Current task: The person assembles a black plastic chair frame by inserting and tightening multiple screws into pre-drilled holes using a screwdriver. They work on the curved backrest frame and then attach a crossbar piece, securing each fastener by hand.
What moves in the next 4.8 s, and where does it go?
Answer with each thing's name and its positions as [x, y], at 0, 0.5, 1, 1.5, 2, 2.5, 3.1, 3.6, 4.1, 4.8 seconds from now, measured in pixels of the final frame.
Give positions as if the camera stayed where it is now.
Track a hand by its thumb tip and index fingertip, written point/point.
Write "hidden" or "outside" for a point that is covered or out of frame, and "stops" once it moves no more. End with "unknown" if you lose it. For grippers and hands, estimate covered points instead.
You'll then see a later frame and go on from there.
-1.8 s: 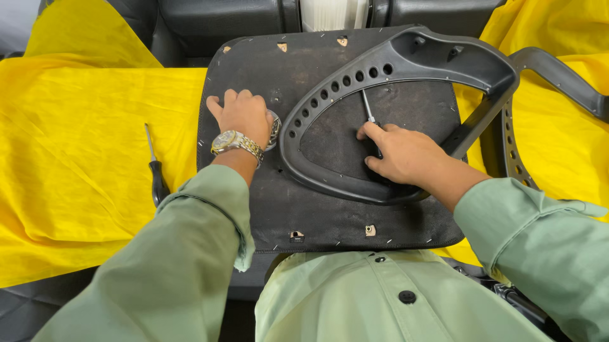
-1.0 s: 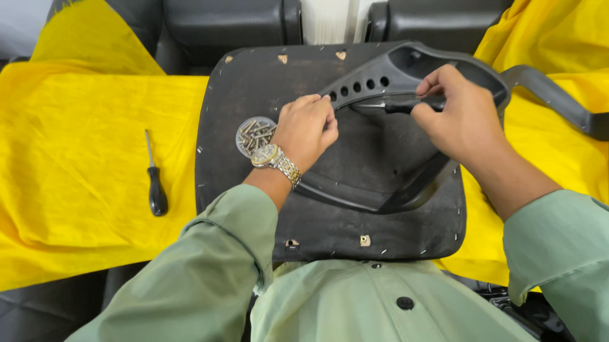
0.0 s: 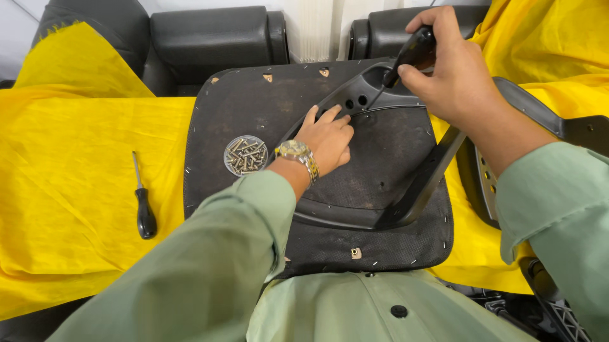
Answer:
black plastic armrest frame with holes: [344, 103] [354, 92] [354, 91] [353, 91] [353, 90] [353, 91] [352, 91] [351, 91] [348, 97] [343, 108]
black screwdriver with yellow markings: [394, 73] [391, 67] [389, 65] [390, 66] [390, 65] [382, 64] [374, 67] [383, 65] [386, 74] [390, 109]
left hand: [345, 150]/[346, 137] [351, 135]/[354, 126] [353, 131]/[357, 121] [353, 132]/[353, 128] [353, 130]/[354, 125] [351, 133]/[357, 121] [354, 131]/[357, 120] [355, 130]/[358, 123] [356, 138]/[354, 133] [329, 152]/[325, 149]
right hand: [402, 71]/[418, 29] [394, 70]/[407, 29] [393, 66]/[405, 26] [398, 64]/[412, 24] [395, 62]/[409, 23] [383, 61]/[390, 23] [374, 58]/[386, 37] [378, 44]/[387, 29] [387, 61]/[384, 32] [409, 68]/[420, 76]

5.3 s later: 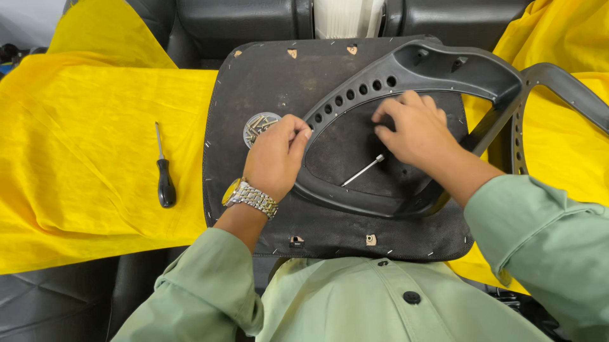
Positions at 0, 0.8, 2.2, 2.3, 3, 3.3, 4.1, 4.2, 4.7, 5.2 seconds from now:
black screwdriver with yellow markings: [386, 154] [390, 148] [390, 148] [390, 148] [390, 148] [390, 148] [390, 148] [389, 150] [350, 148] [360, 132]
small metal screw: [311, 131] [317, 144] [304, 166] [307, 169] stops
left hand: [308, 132]/[304, 133] [312, 145]/[309, 143] [302, 140]/[285, 136] [306, 141]/[292, 142] [311, 156]/[296, 152] [312, 156]/[298, 151] [310, 166]/[306, 150] stops
right hand: [378, 132]/[379, 121] [321, 144]/[322, 150] [318, 168]/[307, 169] [319, 170]/[307, 170] [310, 166]/[315, 172] [313, 166]/[316, 174] [389, 124]/[391, 110] [403, 129]/[409, 108] [374, 122]/[388, 122] [396, 84]/[407, 71]

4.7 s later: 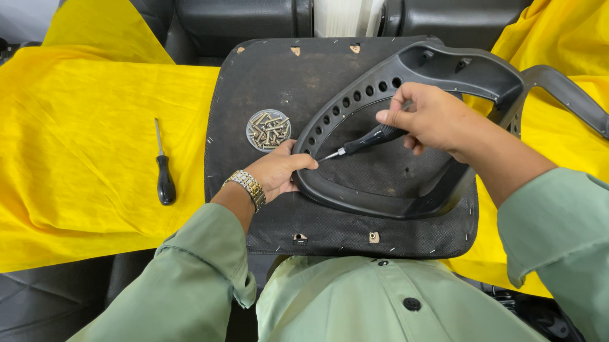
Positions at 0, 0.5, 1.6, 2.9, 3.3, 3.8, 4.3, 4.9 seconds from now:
black plastic armrest frame with holes: [376, 88] [376, 89] [364, 94] [361, 94] [363, 96] [351, 102] [361, 93] [360, 94]
black screwdriver with yellow markings: [364, 142] [393, 116] [360, 157] [343, 160] [338, 155] [320, 150] [340, 152] [337, 157]
left hand: [315, 163]/[312, 148] [315, 161]/[311, 147] [316, 161]/[312, 149] [316, 159]/[314, 151] [310, 138]/[315, 153] [301, 132]/[313, 148] stops
right hand: [380, 119]/[393, 120] [408, 79]/[419, 67] [371, 139]/[379, 115] [359, 153]/[355, 131] [361, 149]/[346, 86] [366, 132]/[345, 96] [370, 134]/[378, 120] [358, 128]/[377, 115]

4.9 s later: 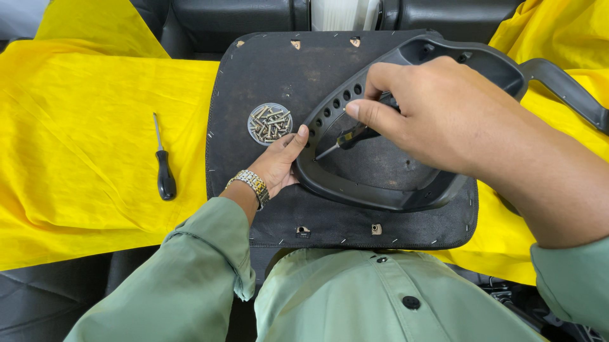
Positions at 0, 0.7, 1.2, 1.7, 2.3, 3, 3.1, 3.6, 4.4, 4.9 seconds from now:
black plastic armrest frame with holes: [362, 85] [353, 89] [352, 88] [360, 85] [359, 85] [347, 86] [347, 90] [343, 91] stops
right hand: [364, 116]/[382, 104] [376, 146]/[363, 95] [369, 133]/[359, 94] [367, 113]/[376, 104] [363, 114]/[370, 94] [368, 153]/[342, 97] [362, 136]/[357, 98] [384, 152]/[358, 103] [366, 148]/[352, 104] [365, 125]/[361, 104]

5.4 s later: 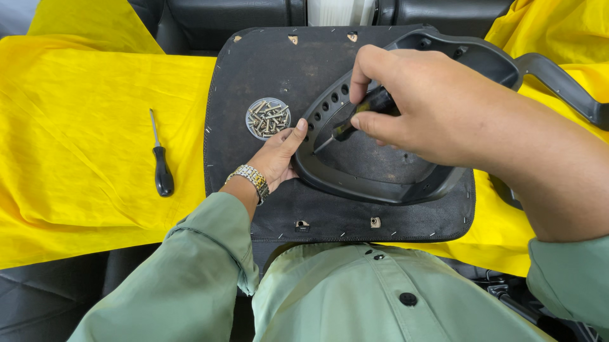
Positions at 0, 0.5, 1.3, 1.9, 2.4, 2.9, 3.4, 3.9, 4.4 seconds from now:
black plastic armrest frame with holes: [345, 85] [346, 84] [376, 75] [376, 72] [376, 57] [392, 62] [421, 75] [405, 75] [406, 74]
black screwdriver with yellow markings: [348, 126] [353, 126] [386, 110] [383, 118] stops
left hand: [302, 120]/[310, 138] [301, 121]/[312, 138] [324, 144]/[302, 141] [316, 144]/[296, 152] [307, 121]/[296, 116] [291, 83]/[283, 73] [257, 103]/[253, 104] [265, 99]/[259, 101] [263, 100]/[253, 98]
right hand: [361, 124]/[364, 96] [370, 138]/[364, 109] [381, 151]/[382, 116] [376, 156]/[366, 134] [378, 171]/[376, 160] [414, 184]/[402, 180] [361, 180]/[361, 167] [355, 185]/[356, 173] [355, 186]/[354, 172]

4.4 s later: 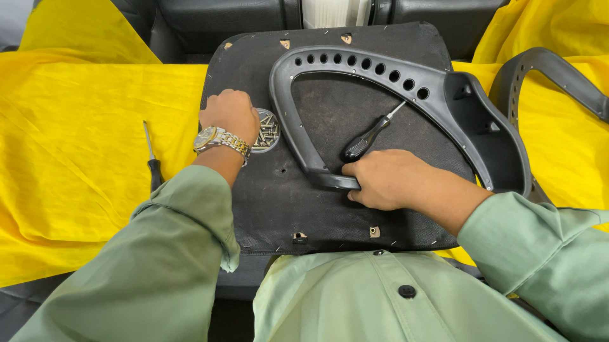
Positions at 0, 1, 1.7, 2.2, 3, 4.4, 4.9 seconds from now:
small metal screw: hidden hidden [311, 119] [308, 123] [327, 146] [323, 136] [321, 140]
left hand: [256, 110]/[245, 108] [262, 106]/[258, 110] [307, 122]/[315, 124] [304, 119]/[312, 128] [316, 154]/[299, 176] [311, 138]/[310, 148] [312, 140]/[311, 148]
right hand: [352, 199]/[351, 183] [339, 205]/[335, 164] [318, 119]/[318, 117] [313, 124]/[316, 122] [329, 144]/[331, 139] [325, 136]/[328, 134] [323, 140]/[327, 137]

